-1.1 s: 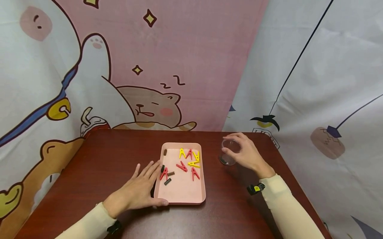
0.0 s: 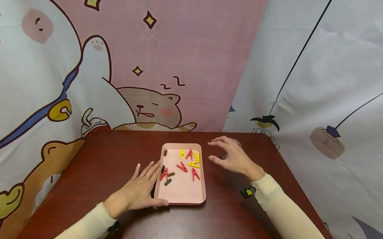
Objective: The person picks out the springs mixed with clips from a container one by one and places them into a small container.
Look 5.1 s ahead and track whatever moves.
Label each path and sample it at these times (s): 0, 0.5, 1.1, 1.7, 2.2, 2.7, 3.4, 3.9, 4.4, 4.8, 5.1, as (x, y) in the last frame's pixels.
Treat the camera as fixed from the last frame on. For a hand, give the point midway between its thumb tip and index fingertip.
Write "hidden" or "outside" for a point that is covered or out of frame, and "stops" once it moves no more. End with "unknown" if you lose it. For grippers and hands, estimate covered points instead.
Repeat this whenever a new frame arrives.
right hand: (213, 152) (205, 157) (194, 165) (184, 172) (177, 178) (172, 184) stops

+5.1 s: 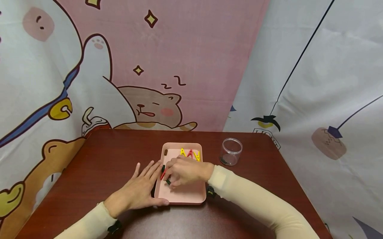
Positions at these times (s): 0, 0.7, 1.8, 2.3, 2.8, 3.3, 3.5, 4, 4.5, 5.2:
dark green spring: (168, 182) (172, 175) (186, 162) (196, 155) (207, 150) (217, 146) (222, 144) (228, 143) stops
right hand: (171, 186) (175, 177) (190, 165) (199, 158) (210, 153) (221, 148) (225, 147) (232, 146) stops

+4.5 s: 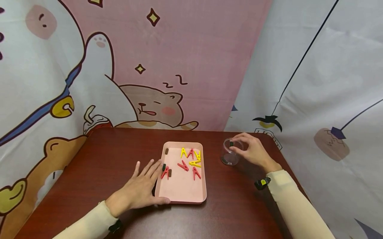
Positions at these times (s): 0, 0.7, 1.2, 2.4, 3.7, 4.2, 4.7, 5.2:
right hand: (235, 146) (236, 145) (236, 143) (227, 145) (193, 156) (186, 160) (178, 168) (174, 173)

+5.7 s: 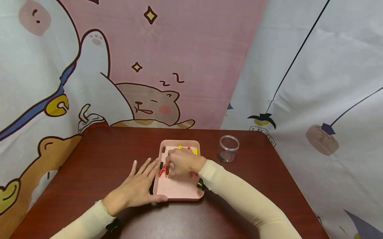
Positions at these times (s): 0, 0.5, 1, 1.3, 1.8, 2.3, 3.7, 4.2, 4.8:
brown spring: (168, 171) (168, 170) (169, 169) (169, 168) (171, 165) (176, 161) (198, 149) (204, 147) (211, 144)
right hand: (172, 173) (172, 173) (173, 172) (174, 170) (176, 166) (180, 162) (200, 151) (208, 149) (215, 146)

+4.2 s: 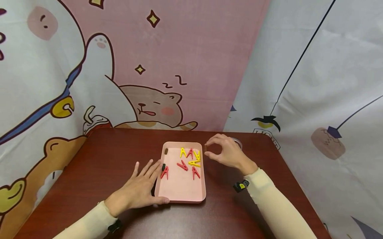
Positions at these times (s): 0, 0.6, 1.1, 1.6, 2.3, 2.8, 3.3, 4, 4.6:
brown spring: (206, 149) (214, 146) (221, 143) (228, 142) (231, 143) hidden hidden hidden hidden
right hand: (210, 151) (217, 148) (225, 145) (232, 144) (235, 145) (235, 144) (234, 143) (224, 143) (208, 146)

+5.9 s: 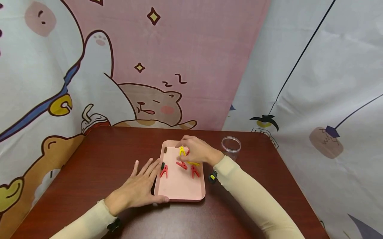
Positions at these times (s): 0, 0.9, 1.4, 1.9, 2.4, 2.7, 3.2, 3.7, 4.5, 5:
dark green spring: (163, 166) (163, 166) (163, 164) (163, 164) (163, 164) (164, 164) (164, 163) (165, 162) (174, 157) (184, 152)
right hand: (181, 154) (167, 162) (167, 165) (166, 167) (167, 167) (167, 167) (167, 166) (169, 163) (178, 159) (188, 155)

